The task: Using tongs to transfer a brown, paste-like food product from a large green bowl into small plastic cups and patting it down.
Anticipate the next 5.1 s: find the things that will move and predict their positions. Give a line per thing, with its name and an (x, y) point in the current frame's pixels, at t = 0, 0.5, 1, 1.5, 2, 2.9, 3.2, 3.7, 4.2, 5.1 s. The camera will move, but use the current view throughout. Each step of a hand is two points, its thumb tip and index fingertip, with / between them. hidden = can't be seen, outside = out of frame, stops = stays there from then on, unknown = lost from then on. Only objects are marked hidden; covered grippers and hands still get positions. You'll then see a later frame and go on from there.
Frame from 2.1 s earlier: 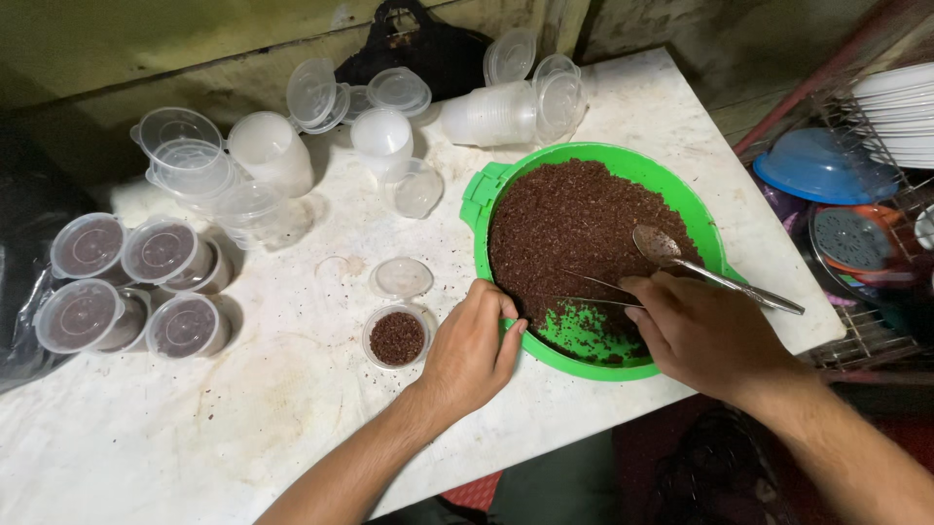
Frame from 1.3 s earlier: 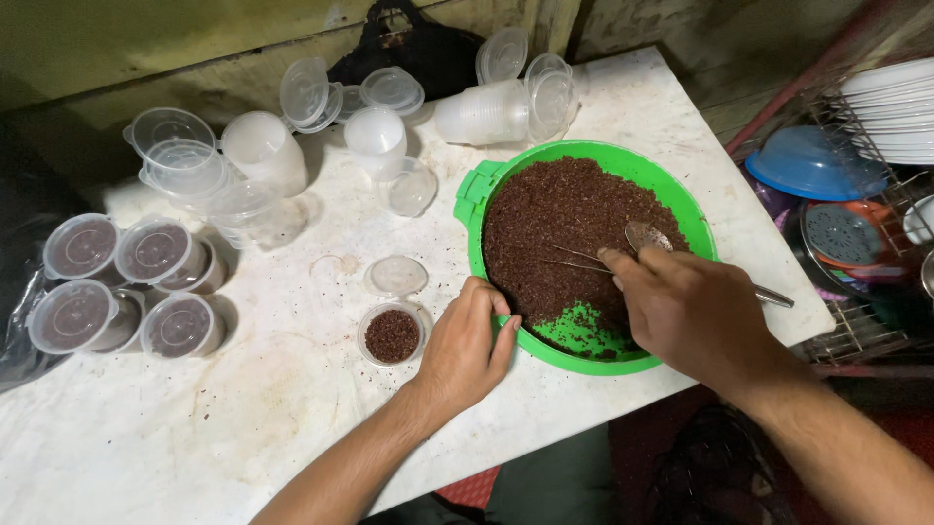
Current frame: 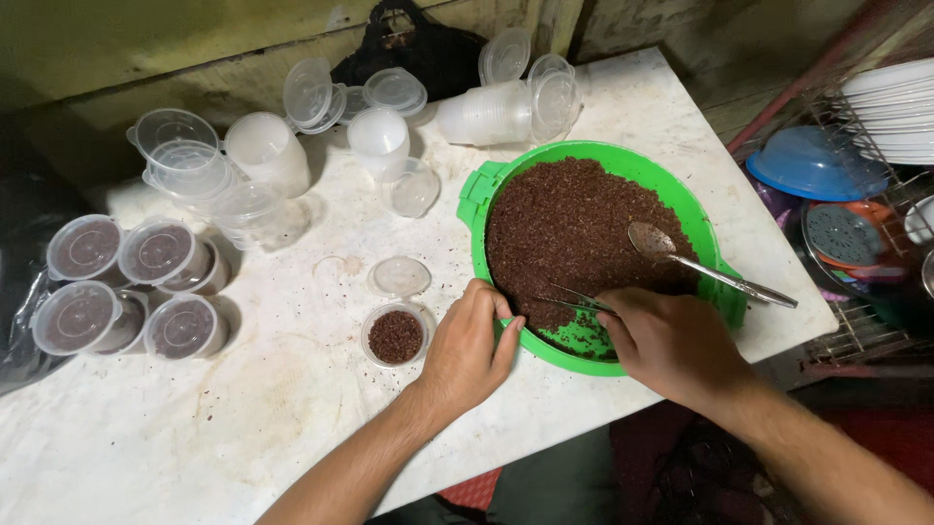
metal tongs: (591, 303) (601, 299) (613, 285) (613, 283) (622, 269) (488, 286) (452, 320) (428, 329) (395, 311) (423, 325)
left hand: (520, 318)/(504, 317) (520, 318)/(505, 318) (516, 318)/(503, 317) (502, 279)/(505, 268) (458, 232)/(509, 214) (287, 262)/(351, 224) (268, 294)/(319, 280) (387, 393)/(360, 316) (389, 367)/(356, 316) (399, 368)/(362, 304)
right hand: (605, 312)/(606, 304) (610, 305)/(601, 298) (628, 288)/(621, 300) (631, 286)/(624, 298) (648, 275)/(639, 289) (505, 289)/(498, 303) (478, 319)/(470, 322) (450, 342)/(440, 319) (394, 308)/(387, 293) (416, 324)/(414, 319)

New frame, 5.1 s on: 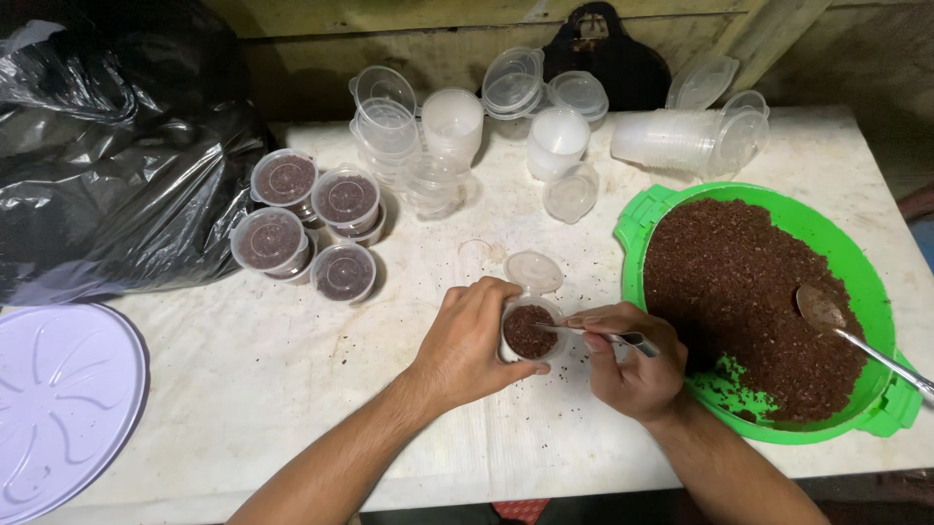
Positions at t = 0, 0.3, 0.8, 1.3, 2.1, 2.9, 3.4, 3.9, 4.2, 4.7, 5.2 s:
metal tongs: (595, 334) (593, 331) (592, 332) (603, 323) (587, 339) (591, 332) (579, 336) (579, 334) (579, 344) (587, 334) (591, 329)
right hand: (587, 331)/(588, 326) (589, 327)/(589, 325) (583, 327)/(584, 324) (604, 318)/(597, 313) (576, 337)/(573, 332) (591, 332)/(587, 321) (573, 336)/(570, 329) (572, 332)/(569, 326) (575, 342)/(571, 337) (585, 335)/(585, 328) (593, 330)/(591, 322)

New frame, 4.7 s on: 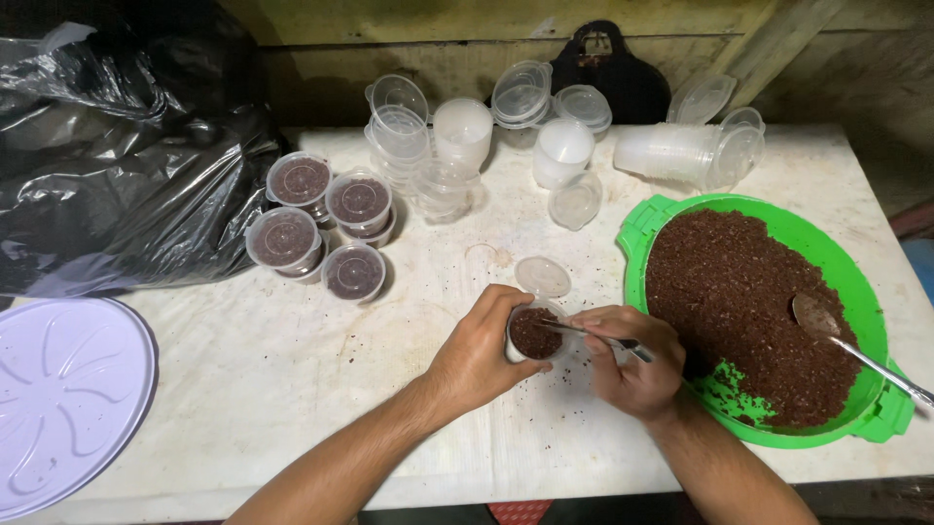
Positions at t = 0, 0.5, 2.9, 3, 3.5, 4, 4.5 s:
right hand: (592, 336)/(592, 330) (599, 331)/(598, 323) (594, 326)/(598, 316) (592, 328)/(595, 314) (596, 317)/(594, 309) (587, 344)/(581, 335) (586, 342)/(584, 334)

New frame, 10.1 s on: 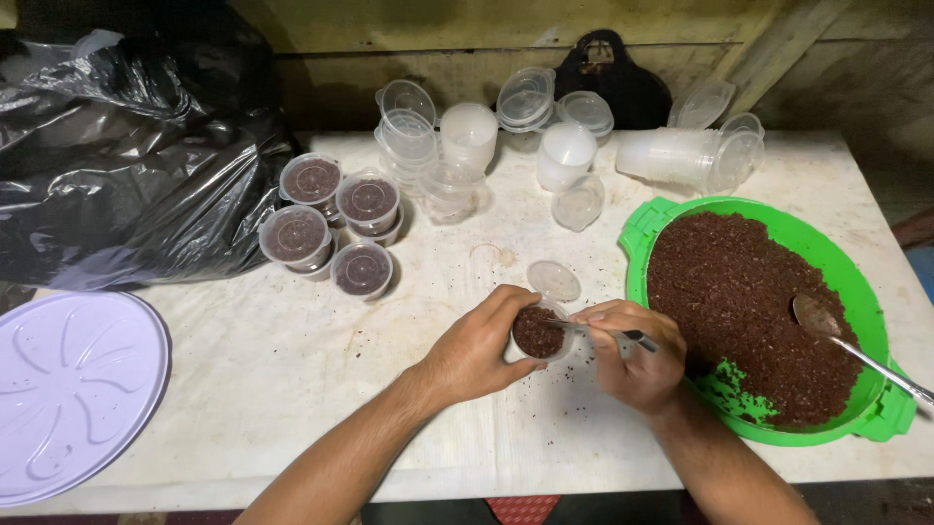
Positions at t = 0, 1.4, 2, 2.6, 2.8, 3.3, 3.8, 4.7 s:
metal tongs: (600, 331) (581, 339) (596, 337) (604, 329) (604, 328) (601, 311) (734, 306) (756, 363)
left hand: (534, 361)/(538, 299) (534, 361)/(538, 298) (530, 350)/(524, 289) (530, 352)/(523, 291) (529, 354)/(525, 291) (534, 358)/(523, 294) (583, 359)/(571, 310) (687, 336)/(696, 326)
right hand: (599, 328)/(596, 325) (571, 344)/(566, 341) (597, 337)/(593, 337) (601, 330)/(598, 327) (601, 330)/(599, 326) (600, 303)/(602, 298) (766, 317)/(769, 303) (815, 398)/(768, 357)

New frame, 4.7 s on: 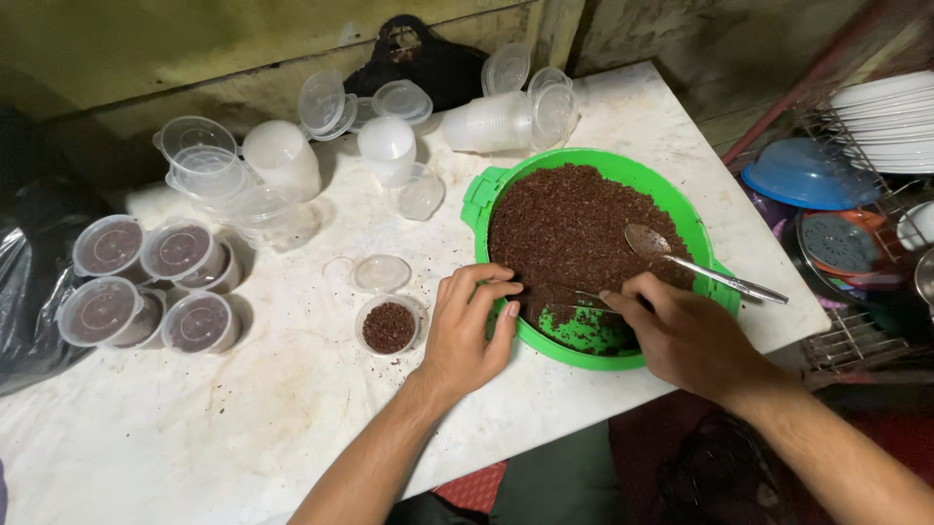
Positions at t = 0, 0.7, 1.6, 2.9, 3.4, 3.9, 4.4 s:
metal tongs: (601, 302) (631, 279) (617, 295) (595, 287) (605, 280) (598, 272) (601, 271)
left hand: (510, 302)/(517, 289) (513, 301)/(522, 295) (513, 304)/(520, 295) (521, 304)/(527, 296) (516, 301)/(523, 296) (475, 254)/(498, 234) (476, 232)/(534, 208)
right hand: (655, 319)/(608, 294) (660, 294)/(651, 276) (652, 310)/(628, 286) (611, 294)/(613, 295) (624, 287)/(614, 289) (626, 282)/(616, 282) (636, 282)/(624, 281)

